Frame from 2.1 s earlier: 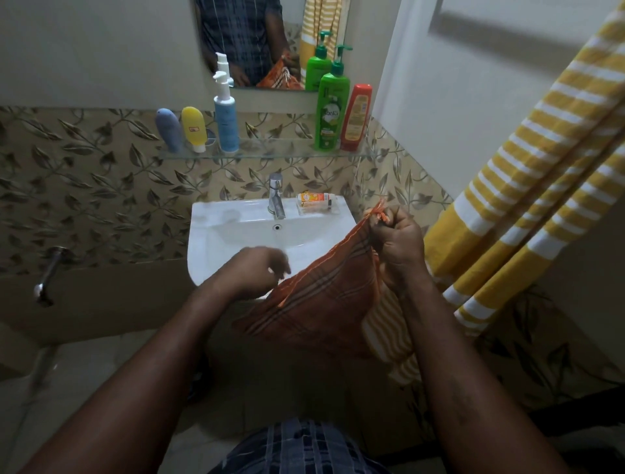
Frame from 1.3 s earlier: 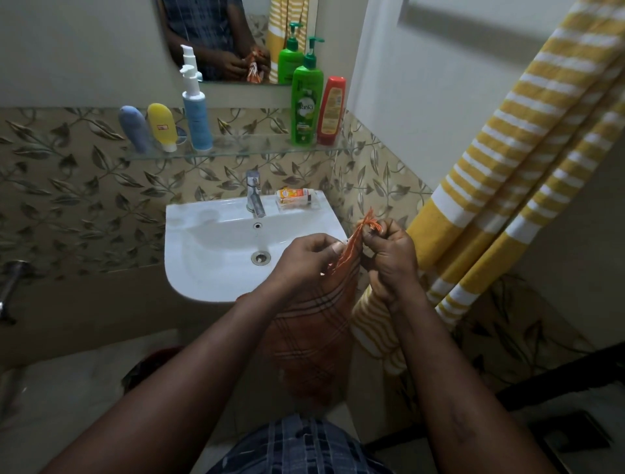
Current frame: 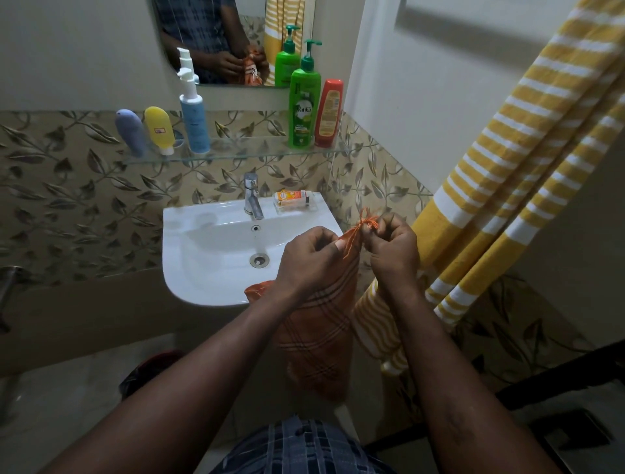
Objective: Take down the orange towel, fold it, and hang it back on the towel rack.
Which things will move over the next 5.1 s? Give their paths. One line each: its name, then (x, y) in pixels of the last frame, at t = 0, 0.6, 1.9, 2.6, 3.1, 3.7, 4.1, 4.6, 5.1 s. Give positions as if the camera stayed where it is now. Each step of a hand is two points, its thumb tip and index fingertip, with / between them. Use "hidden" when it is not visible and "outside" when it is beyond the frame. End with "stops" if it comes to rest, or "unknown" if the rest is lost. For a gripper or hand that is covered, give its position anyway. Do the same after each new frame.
orange plaid towel: (318, 318) (326, 310) (300, 308) (300, 310) (296, 295) (267, 283) (272, 280) (276, 287) (281, 300)
left hand: (340, 242)/(339, 248) (355, 233)/(352, 233) (307, 204)/(310, 210) (315, 198)/(319, 203) (247, 172)/(256, 178) (269, 181)/(276, 188) (266, 169)/(275, 174) (236, 163)/(245, 171) (303, 219)/(308, 223)
right hand: (365, 231)/(377, 236) (363, 226)/(376, 230) (325, 262)/(326, 255) (312, 255)/(316, 238) (324, 281)/(335, 286) (318, 289)/(342, 294) (283, 297)/(289, 282) (320, 304)/(322, 303) (301, 251)/(318, 214)

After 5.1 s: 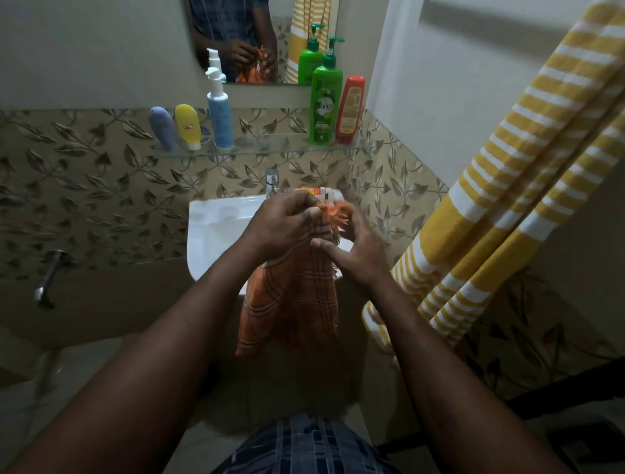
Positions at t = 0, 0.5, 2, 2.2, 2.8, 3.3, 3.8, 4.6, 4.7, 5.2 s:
orange plaid towel: (293, 288) (297, 303) (327, 289) (333, 284) (334, 278) (332, 281) (322, 289) (315, 282) (314, 283) (308, 294)
left hand: (317, 211)/(321, 215) (310, 217)/(309, 213) (281, 276)/(281, 274) (267, 277)/(267, 279) (256, 267)/(264, 253) (257, 261)/(248, 267) (250, 240)/(246, 248) (235, 221)/(232, 211) (235, 221)/(234, 220) (265, 233)/(262, 239)
right hand: (314, 243)/(332, 207) (312, 223)/(316, 217) (378, 190)/(379, 194) (393, 193)/(395, 194) (405, 194)/(405, 195) (402, 196)/(401, 196) (399, 205)/(397, 205) (391, 207)/(392, 205) (391, 205)/(392, 208) (370, 214)/(373, 226)

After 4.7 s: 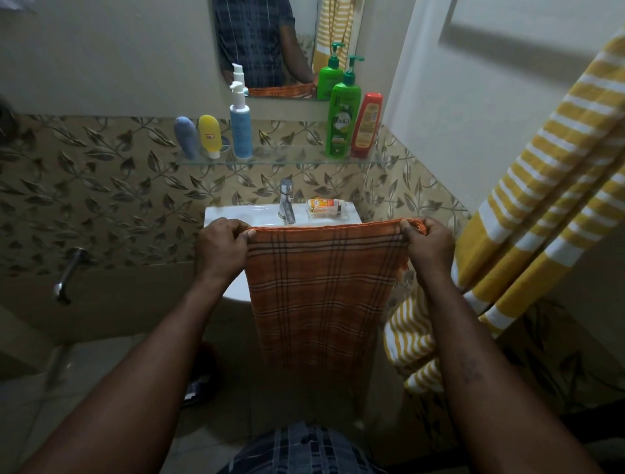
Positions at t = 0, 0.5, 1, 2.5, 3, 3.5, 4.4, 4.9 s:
orange plaid towel: (324, 295) (318, 306) (315, 336) (309, 337) (307, 313) (297, 304) (314, 299) (311, 293)
left hand: (250, 229)/(249, 228) (278, 243)/(275, 249) (318, 258)/(322, 259) (326, 251)/(310, 245) (309, 234)/(306, 222) (303, 227)/(300, 213) (277, 217)/(283, 213) (287, 221)/(291, 220)
right hand: (404, 221)/(405, 224) (383, 229)/(385, 241) (334, 255)/(338, 261) (324, 280)/(315, 266) (347, 257)/(344, 249) (352, 279)/(357, 259) (338, 244)/(357, 243) (344, 240)/(362, 246)

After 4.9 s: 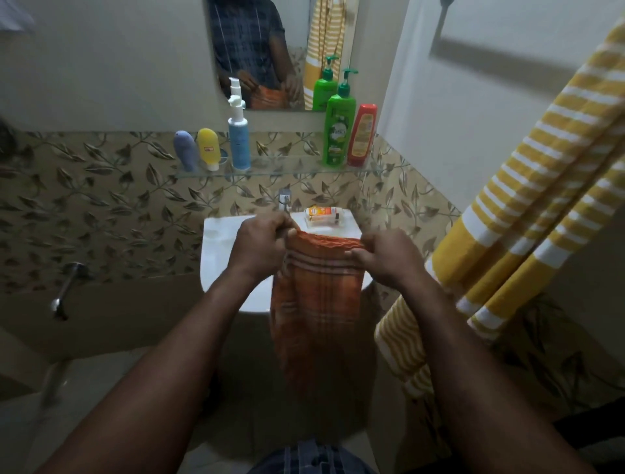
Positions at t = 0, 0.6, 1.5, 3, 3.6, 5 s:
orange plaid towel: (315, 303) (308, 321) (337, 293) (338, 286) (351, 295) (331, 278)
left hand: (290, 232)/(293, 231) (318, 244)/(323, 242) (340, 265)/(331, 252) (294, 326)/(289, 308) (339, 257)/(335, 256) (324, 219)/(329, 231)
right hand: (346, 249)/(363, 255) (321, 256)/(330, 229) (338, 211)/(339, 215) (362, 201)/(358, 196) (353, 211)/(346, 204) (334, 298)/(347, 284)

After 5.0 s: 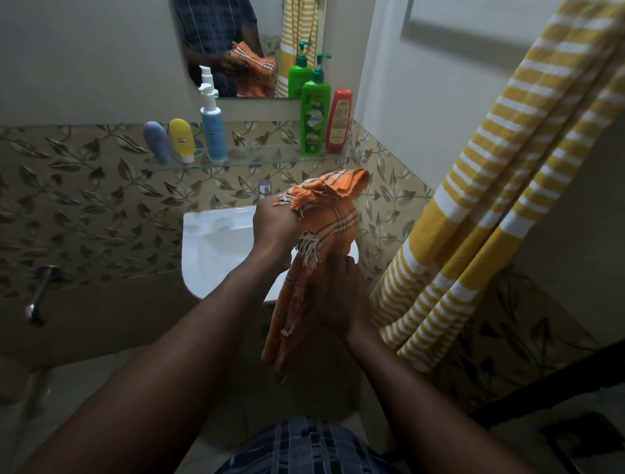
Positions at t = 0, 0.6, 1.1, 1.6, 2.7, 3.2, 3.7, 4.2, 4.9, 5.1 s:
orange plaid towel: (311, 259) (298, 253) (270, 246) (296, 245) (310, 263) (296, 287) (332, 274) (334, 267) stops
left hand: (300, 200)/(305, 212) (224, 181)/(233, 174) (212, 175)/(215, 176) (272, 177)/(281, 176) (325, 198)/(323, 200) (289, 178)/(280, 194) (313, 279)/(306, 260) (282, 285)/(283, 278) (277, 294)/(277, 300) (273, 294)/(269, 300)
right hand: (315, 280)/(327, 266) (354, 267)/(353, 252) (351, 334)/(362, 336) (337, 219)/(354, 209) (312, 190)/(328, 150) (298, 205)/(301, 191) (315, 199)/(307, 185) (346, 188)/(337, 171) (343, 185)/(335, 170) (348, 191)/(341, 177)

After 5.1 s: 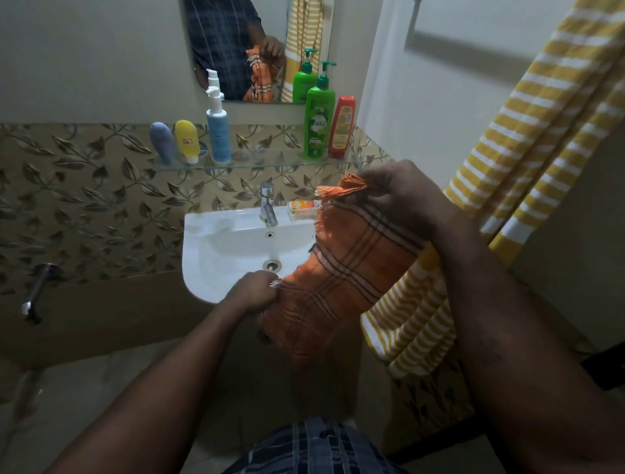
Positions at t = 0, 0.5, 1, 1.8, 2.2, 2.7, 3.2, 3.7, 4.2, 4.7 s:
orange plaid towel: (340, 269) (331, 272) (341, 280) (335, 260) (305, 256) (303, 259) (313, 249) (354, 196) (351, 150) (325, 115)
left hand: (275, 298)/(270, 304) (276, 290)/(272, 293) (306, 229)/(303, 229) (332, 211)/(335, 202) (302, 180)/(305, 186) (286, 164)/(282, 158) (292, 113)/(271, 108) (387, 104)/(380, 89) (362, 19)/outside outside
right hand: (352, 197)/(345, 184) (342, 197)/(334, 182) (335, 201)/(330, 193) (371, 167)/(416, 152) (355, 197)/(361, 186) (354, 180)/(352, 172) (366, 135)/(368, 146) (400, 29)/(366, 75) (429, 47)/(386, 74) (376, 1)/outside

